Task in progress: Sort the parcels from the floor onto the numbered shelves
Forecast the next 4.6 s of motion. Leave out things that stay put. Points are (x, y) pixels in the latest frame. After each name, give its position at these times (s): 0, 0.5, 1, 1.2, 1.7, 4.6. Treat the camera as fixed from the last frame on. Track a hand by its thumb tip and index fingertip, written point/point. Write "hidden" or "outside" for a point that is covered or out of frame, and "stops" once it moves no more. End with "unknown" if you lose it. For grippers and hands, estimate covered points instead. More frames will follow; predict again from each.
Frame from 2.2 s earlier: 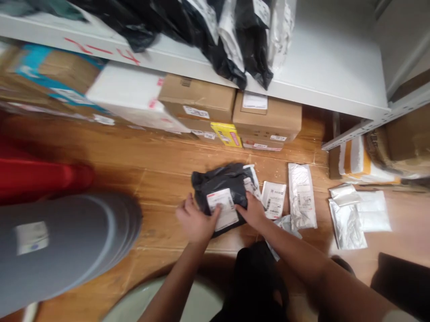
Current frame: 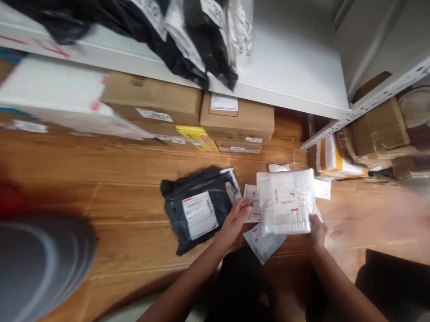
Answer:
long silvery-white parcel: (279, 169) (279, 169) (279, 169) (279, 169) (279, 169) (303, 232)
large white padded mailer: (286, 202) (237, 236) (196, 198) (174, 210) (186, 214) (189, 208)
crinkled silvery-white parcel: (317, 212) (317, 212) (317, 212) (317, 212) (317, 212) (306, 206)
left hand: (250, 204)/(246, 196) (245, 234)/(242, 220) (199, 198)/(194, 194) (176, 212)/(174, 204) (200, 213)/(202, 203) (204, 211)/(202, 200)
right hand: (300, 222)/(300, 223) (261, 197)/(259, 187) (216, 199)/(225, 190) (206, 216)/(212, 206) (241, 202)/(245, 199) (290, 207)/(290, 205)

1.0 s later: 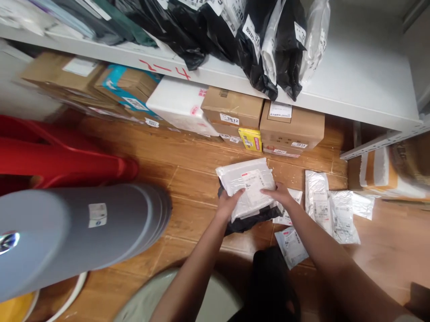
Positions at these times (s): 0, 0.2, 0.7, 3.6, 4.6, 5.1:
long silvery-white parcel: (318, 201) (318, 201) (318, 201) (341, 245) (335, 247) (335, 247)
large white padded mailer: (249, 188) (236, 194) (241, 200) (239, 196) stops
crinkled silvery-white parcel: (343, 217) (343, 217) (343, 217) (346, 218) (331, 197) (331, 197)
flat white packet with barcode label: (290, 204) (290, 204) (290, 204) (290, 204) (309, 207) (329, 211)
left hand: (245, 189)/(239, 186) (230, 197)/(226, 191) (244, 203)/(245, 194) (246, 201)/(244, 192) stops
right hand: (257, 193)/(263, 186) (251, 206)/(253, 199) (276, 201)/(279, 198) (321, 216)/(322, 214) unknown

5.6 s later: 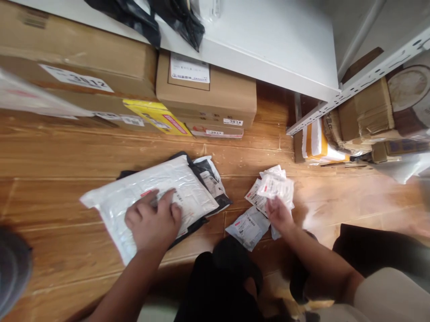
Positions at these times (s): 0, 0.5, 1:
small white packet: (276, 189) (265, 200) (278, 200)
flat white packet with barcode label: (257, 197) (257, 197) (272, 215)
right hand: (273, 198)/(268, 202) (267, 203)/(274, 191) (280, 203)/(288, 192)

